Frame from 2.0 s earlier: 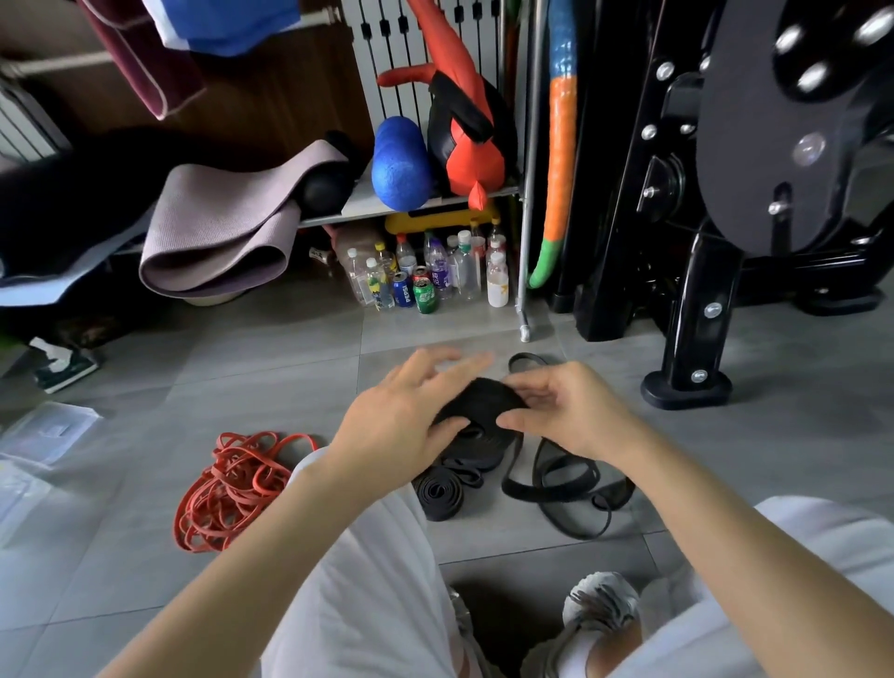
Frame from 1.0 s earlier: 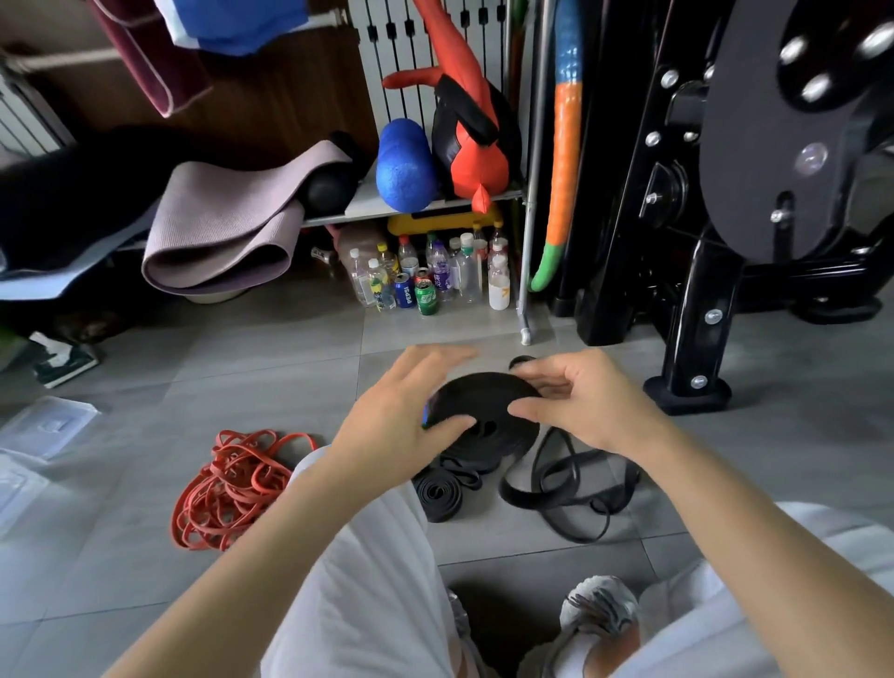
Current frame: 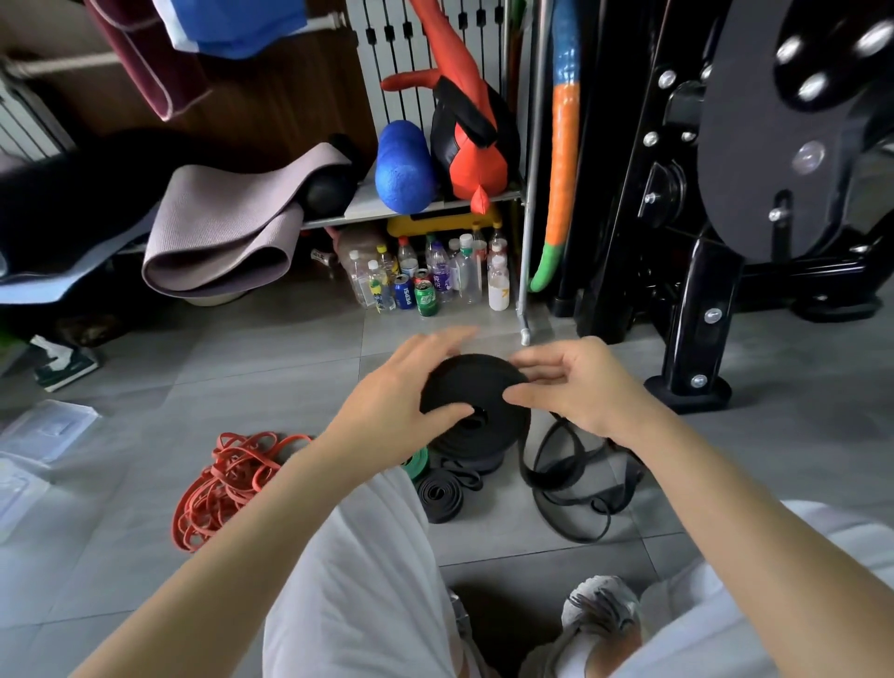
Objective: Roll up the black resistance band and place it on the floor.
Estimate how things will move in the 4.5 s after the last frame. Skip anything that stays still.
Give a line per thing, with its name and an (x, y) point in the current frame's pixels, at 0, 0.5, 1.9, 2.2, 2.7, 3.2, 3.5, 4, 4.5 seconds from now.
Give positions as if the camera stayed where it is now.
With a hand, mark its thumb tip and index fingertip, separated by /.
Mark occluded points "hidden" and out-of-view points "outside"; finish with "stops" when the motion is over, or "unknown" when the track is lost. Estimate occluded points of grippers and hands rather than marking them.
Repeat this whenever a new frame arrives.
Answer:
black resistance band: (475, 407) (462, 376) (471, 301) (458, 332) (462, 397) (472, 412) stops
black resistance band: (587, 496) (587, 496) (587, 496) (587, 496) (587, 496) (587, 496) (587, 496) (587, 496) (592, 443)
left hand: (471, 406)/(487, 335) (447, 365)/(452, 307) (451, 286)/(451, 253) (443, 317)/(438, 299) (447, 385)/(449, 375) (465, 409)/(452, 395) (476, 440)/(453, 394) (470, 440)/(463, 392) (491, 423)/(486, 399)
right hand: (502, 396)/(493, 359) (515, 385)/(527, 366) (469, 307)/(501, 289) (460, 333)/(482, 325) (477, 407)/(479, 401) (484, 423)/(488, 416) (484, 424)/(491, 418) (485, 421)/(497, 423) (537, 457)/(542, 461)

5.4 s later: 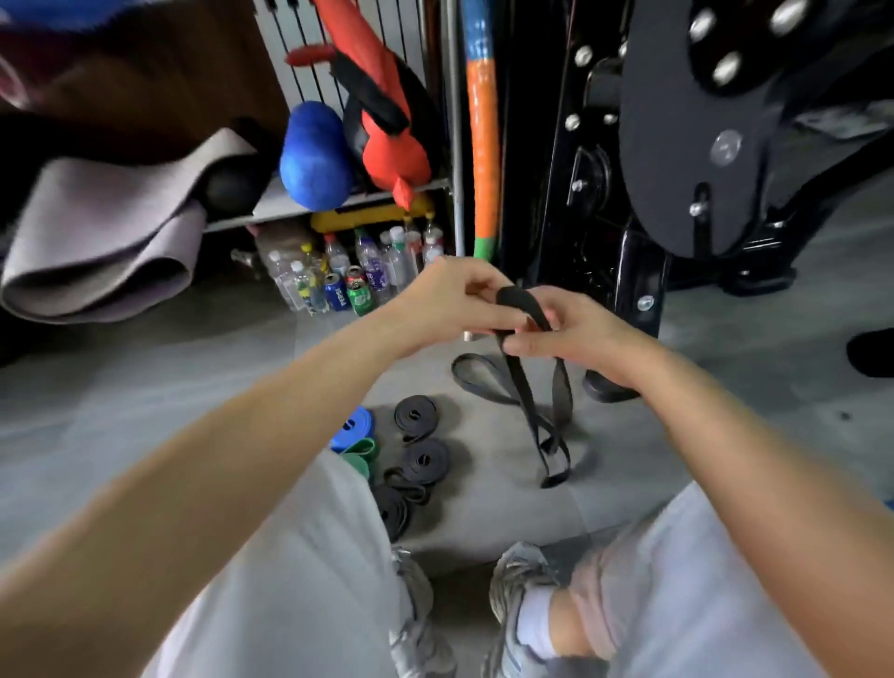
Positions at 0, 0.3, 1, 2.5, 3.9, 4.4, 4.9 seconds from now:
black resistance band: (538, 377) (512, 377) (481, 349) (435, 426) (414, 392) (390, 365) (402, 376)
left hand: (519, 323)/(517, 308) (478, 294)/(487, 271) (348, 181)/(349, 151) (366, 359)/(368, 338) (399, 404)/(389, 390) (364, 371)/(368, 350) (377, 387)/(379, 357)
right hand: (501, 347)/(505, 326) (492, 361)/(496, 342) (457, 318)/(461, 353) (396, 380)/(407, 362) (399, 390)/(381, 373) (375, 384)/(371, 355) (390, 390)/(388, 371)

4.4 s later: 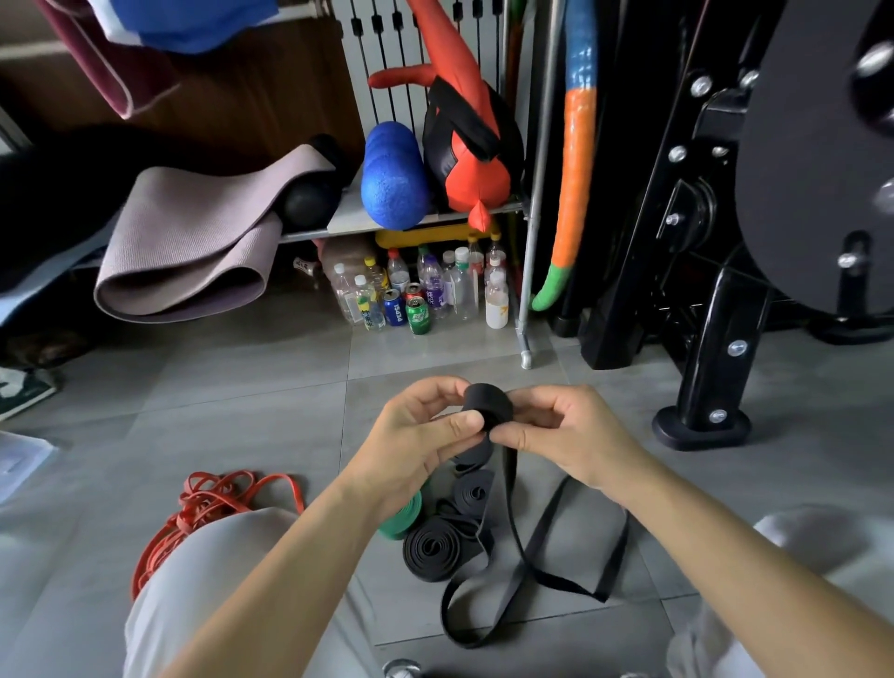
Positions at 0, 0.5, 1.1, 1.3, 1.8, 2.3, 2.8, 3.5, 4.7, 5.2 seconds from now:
black resistance band: (489, 410) (499, 421) (500, 445) (502, 432) (498, 415) (496, 411) (501, 440) (506, 418) (508, 421) (579, 381)
left hand: (478, 423)/(478, 398) (480, 436)/(489, 406) (497, 470)/(508, 433) (489, 450)/(499, 425) (497, 436)/(498, 398) (488, 426)/(490, 394) (506, 456)/(517, 415) (503, 438)/(502, 406) (498, 434)/(507, 411) (572, 406)/(567, 375)
right hand: (487, 438)/(483, 404) (495, 441)/(492, 419) (497, 454)/(495, 436) (499, 449)/(496, 423) (498, 438)/(495, 416) (502, 443)/(497, 409) (505, 455)/(496, 427) (503, 444)/(502, 422) (514, 442)/(505, 420) (588, 407)/(594, 369)

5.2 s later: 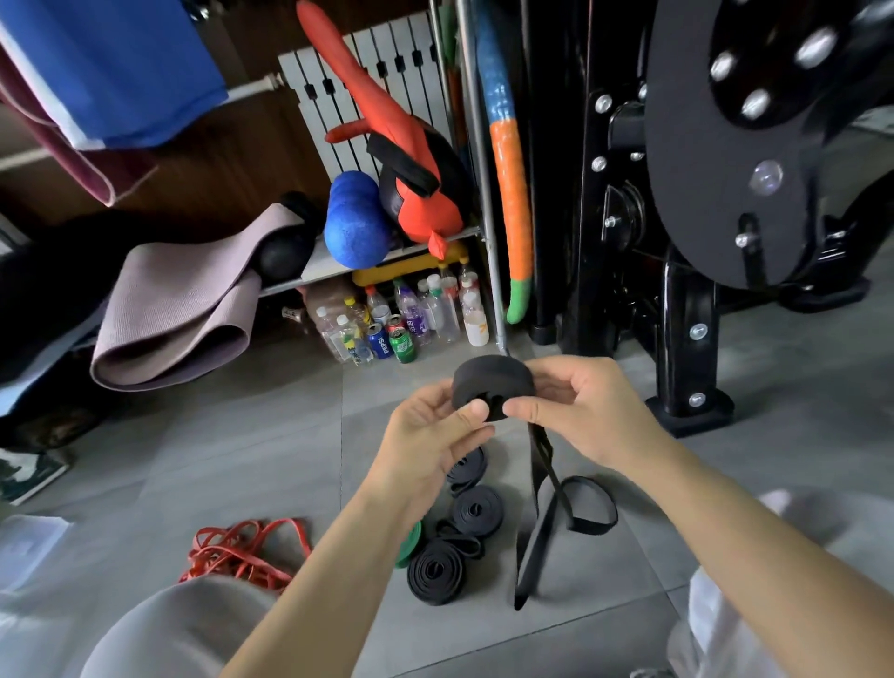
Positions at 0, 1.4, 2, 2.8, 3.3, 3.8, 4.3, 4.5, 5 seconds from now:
black resistance band: (493, 386) (493, 383) (486, 363) (420, 307) (452, 344) (464, 390) (468, 365) (460, 359) (468, 389)
left hand: (490, 410)/(486, 382) (484, 390)/(484, 362) (473, 367)/(489, 320) (407, 312)/(422, 251) (435, 351)/(445, 297) (447, 391)/(487, 349) (449, 376)/(447, 324) (445, 371)/(433, 319) (462, 388)/(495, 337)
right hand: (504, 408)/(498, 374) (506, 404)/(500, 368) (505, 395)/(499, 344) (488, 357)/(487, 338) (473, 375)/(466, 327) (474, 402)/(461, 366) (490, 371)/(487, 340) (482, 387)/(477, 348) (483, 408)/(473, 374)

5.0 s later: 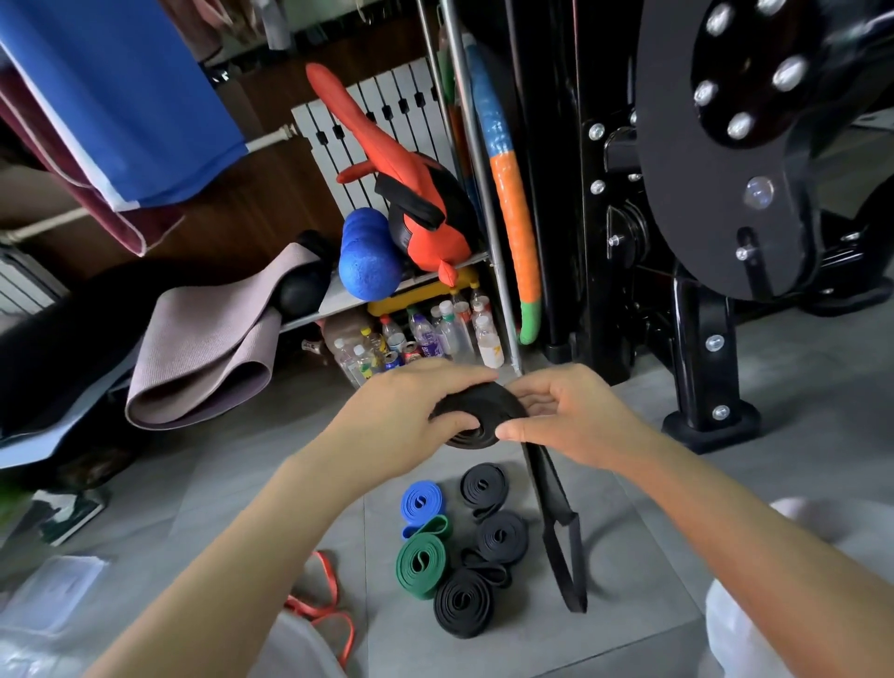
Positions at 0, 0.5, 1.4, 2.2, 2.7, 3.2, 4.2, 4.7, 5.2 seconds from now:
black resistance band: (479, 415) (476, 384) (491, 421) (483, 426) (479, 392) (491, 436) (500, 425) (497, 393) (502, 432)
left hand: (473, 414)/(502, 363) (459, 388)/(462, 338) (485, 418)/(517, 375) (486, 428)/(518, 378) (462, 391)/(465, 342) (473, 437)/(512, 392) (487, 428)/(523, 373) (491, 404)/(482, 345) (489, 430)/(526, 380)
right hand: (495, 433)/(482, 401) (502, 408)/(498, 371) (501, 438)/(494, 402) (502, 441)/(491, 409) (505, 418)/(502, 375) (498, 443)/(489, 409) (508, 432)/(501, 398) (525, 402)/(515, 370) (511, 431)/(502, 406)

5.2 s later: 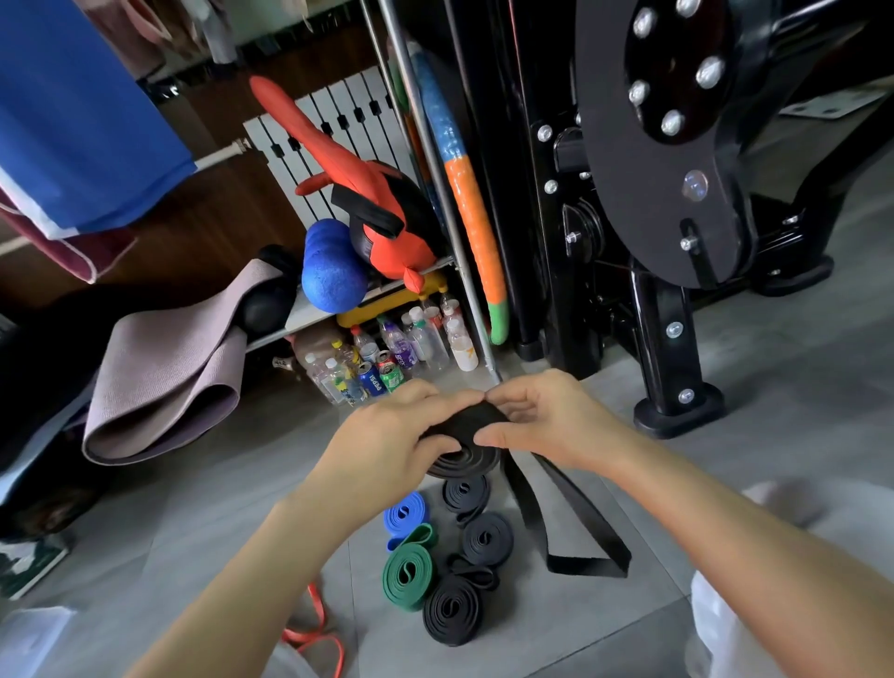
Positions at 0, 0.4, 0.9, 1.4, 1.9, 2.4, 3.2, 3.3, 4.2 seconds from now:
black resistance band: (465, 438) (448, 433) (428, 419) (266, 347) (272, 414) (383, 455) (430, 472) (434, 476) (434, 479)
left hand: (453, 437)/(484, 383) (437, 436)/(451, 384) (416, 417)/(432, 365) (245, 345)/(224, 289) (256, 417)/(252, 364) (371, 453)/(388, 403) (419, 465)/(414, 425) (418, 455)/(422, 435) (426, 469)/(433, 437)
right hand: (474, 436)/(463, 412) (472, 444)/(458, 414) (477, 446)/(464, 418) (521, 485)/(518, 466) (575, 436)/(577, 449) (471, 481)/(479, 444) (460, 466)/(448, 434) (461, 468)/(451, 435) (469, 471)/(453, 433)

